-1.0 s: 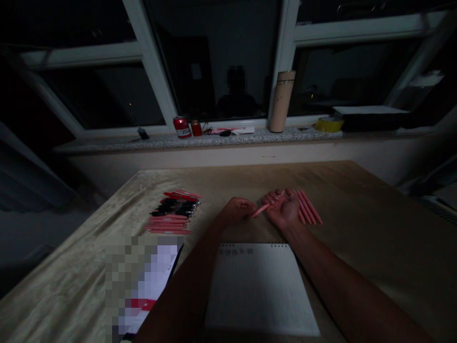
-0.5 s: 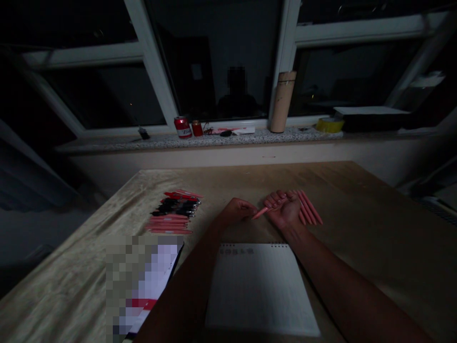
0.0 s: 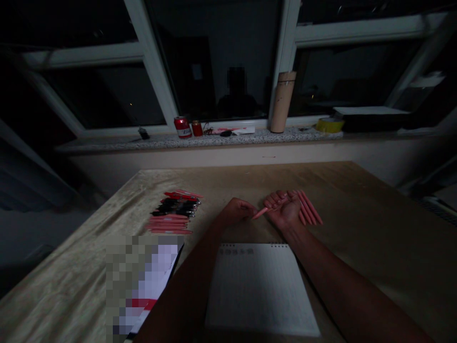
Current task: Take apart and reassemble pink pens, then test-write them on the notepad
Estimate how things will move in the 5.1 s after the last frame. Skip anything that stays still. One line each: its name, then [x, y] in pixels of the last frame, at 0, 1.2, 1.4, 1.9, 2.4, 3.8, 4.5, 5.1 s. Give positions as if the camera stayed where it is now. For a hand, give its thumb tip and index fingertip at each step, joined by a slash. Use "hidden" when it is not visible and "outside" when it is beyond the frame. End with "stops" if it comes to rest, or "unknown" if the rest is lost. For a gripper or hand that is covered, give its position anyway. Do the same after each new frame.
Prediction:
pink pen: [266, 209] [266, 209] [267, 208] [261, 197] [259, 200] [259, 208] [258, 219] [259, 215]
left hand: [258, 213]/[258, 214] [259, 213]/[258, 215] [260, 214]/[258, 216] [251, 205]/[253, 207] [247, 202]/[246, 209] [239, 202]/[238, 208] [250, 209]/[247, 194] [252, 208]/[248, 195]
right hand: [287, 191]/[286, 200] [285, 191]/[285, 200] [286, 190]/[284, 198] [264, 194]/[265, 193] [262, 195]/[263, 193] [257, 202]/[256, 201] [255, 210]/[251, 207] [258, 206]/[255, 205]

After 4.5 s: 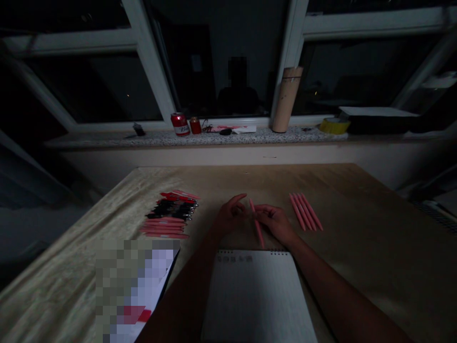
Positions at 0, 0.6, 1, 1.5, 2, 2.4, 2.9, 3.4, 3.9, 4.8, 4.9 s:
pink pen: [257, 224] [259, 220] [279, 227] [289, 247] [287, 247] [286, 248] [283, 251] [285, 248] stops
left hand: [249, 213]/[246, 196] [252, 212]/[248, 197] [257, 218]/[258, 216] [262, 239]/[260, 235] stops
right hand: [255, 214]/[251, 210] [258, 210]/[255, 208] [273, 217]/[272, 219] [261, 248]/[275, 254] [260, 245]/[273, 254] [261, 247]/[273, 256] [261, 251]/[273, 259] stops

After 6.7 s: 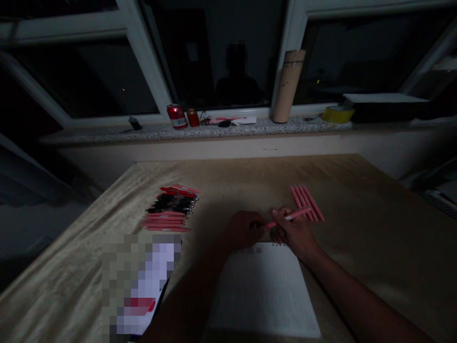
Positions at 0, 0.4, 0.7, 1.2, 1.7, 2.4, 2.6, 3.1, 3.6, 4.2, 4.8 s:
pink pen: [287, 218] [278, 211] [277, 211] [277, 209] [299, 200] [314, 203] [314, 203] [314, 204] [313, 203] [316, 203] [319, 203]
left hand: [269, 228]/[266, 231] [258, 219]/[256, 217] [258, 217]/[256, 216] [261, 224]/[257, 222] [269, 232]/[263, 226] [282, 214]/[280, 208] [288, 203]/[287, 197] [292, 202]/[292, 196] [292, 205]/[291, 197] [267, 209]/[266, 203] [202, 222]/[205, 217]
right hand: [275, 212]/[279, 222] [302, 196]/[285, 207] [302, 196]/[288, 207] [285, 205]/[276, 205] [296, 200]/[292, 198] [315, 199]/[313, 204] [314, 198]/[313, 205] [310, 191]/[310, 197] [310, 190]/[310, 194] [282, 193]/[281, 195] [213, 214]/[213, 213]

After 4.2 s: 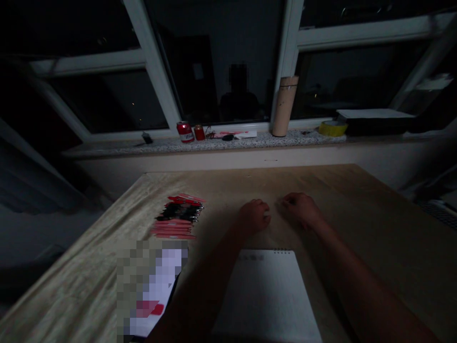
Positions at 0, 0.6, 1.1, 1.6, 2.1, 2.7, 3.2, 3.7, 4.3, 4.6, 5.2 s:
pink pen: hidden hidden hidden [225, 215] [251, 208] [257, 220] [258, 225] stops
left hand: [269, 218]/[269, 212] [207, 229]/[210, 225] [191, 236]/[198, 232] [210, 219]/[212, 219] [248, 196]/[246, 207] [252, 205]/[251, 214] [256, 208]/[257, 217] stops
right hand: [283, 202]/[282, 204] [218, 222]/[218, 221] [199, 235]/[197, 235] [245, 214]/[244, 217] [250, 213]/[251, 217] [254, 197]/[253, 214] [255, 202]/[260, 216] stops

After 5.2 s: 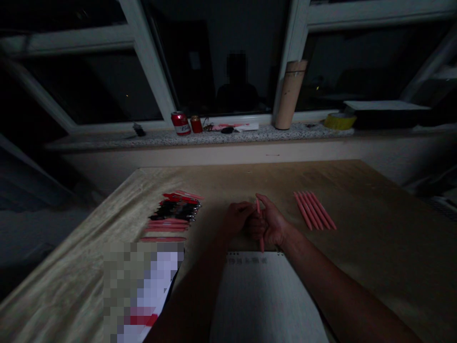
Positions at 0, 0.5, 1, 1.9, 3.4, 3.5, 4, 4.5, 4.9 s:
pink pen: [260, 225] [259, 224] [258, 213] [261, 197] [253, 206] stops
left hand: [256, 206]/[257, 216] [254, 204]/[253, 216] [246, 199]/[248, 205] [246, 201]/[245, 200] [244, 204]/[242, 210] stops
right hand: [256, 198]/[261, 216] [256, 196]/[256, 215] [251, 202]/[251, 212] [262, 197]/[266, 192] [256, 209]/[253, 207] stops

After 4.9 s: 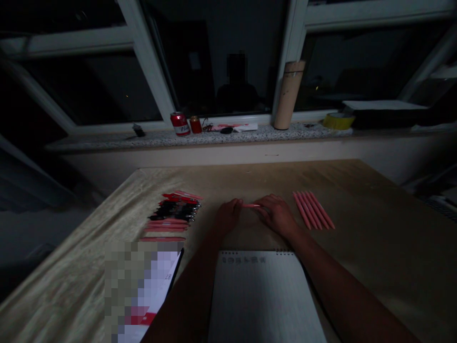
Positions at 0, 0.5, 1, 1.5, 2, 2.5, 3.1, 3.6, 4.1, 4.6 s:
pink pen: [253, 206] [253, 205] [254, 204] [254, 204] [255, 204] [254, 204] [254, 204] [255, 203] [265, 203] [268, 202]
left hand: [242, 202]/[241, 211] [242, 202]/[239, 211] [241, 202]/[239, 210] [243, 204]/[241, 209] [244, 204]/[241, 208] [243, 204]/[241, 207] [243, 204]/[241, 206] [239, 199]/[239, 208] [234, 198]/[234, 208] [226, 197]/[226, 205]
right hand: [255, 208]/[253, 207] [256, 208]/[253, 206] [256, 207]/[254, 206] [257, 207]/[254, 204] [257, 207]/[255, 204] [257, 207]/[255, 205] [258, 207]/[255, 205] [257, 207]/[256, 204] [263, 205]/[262, 204] [266, 203]/[266, 204]

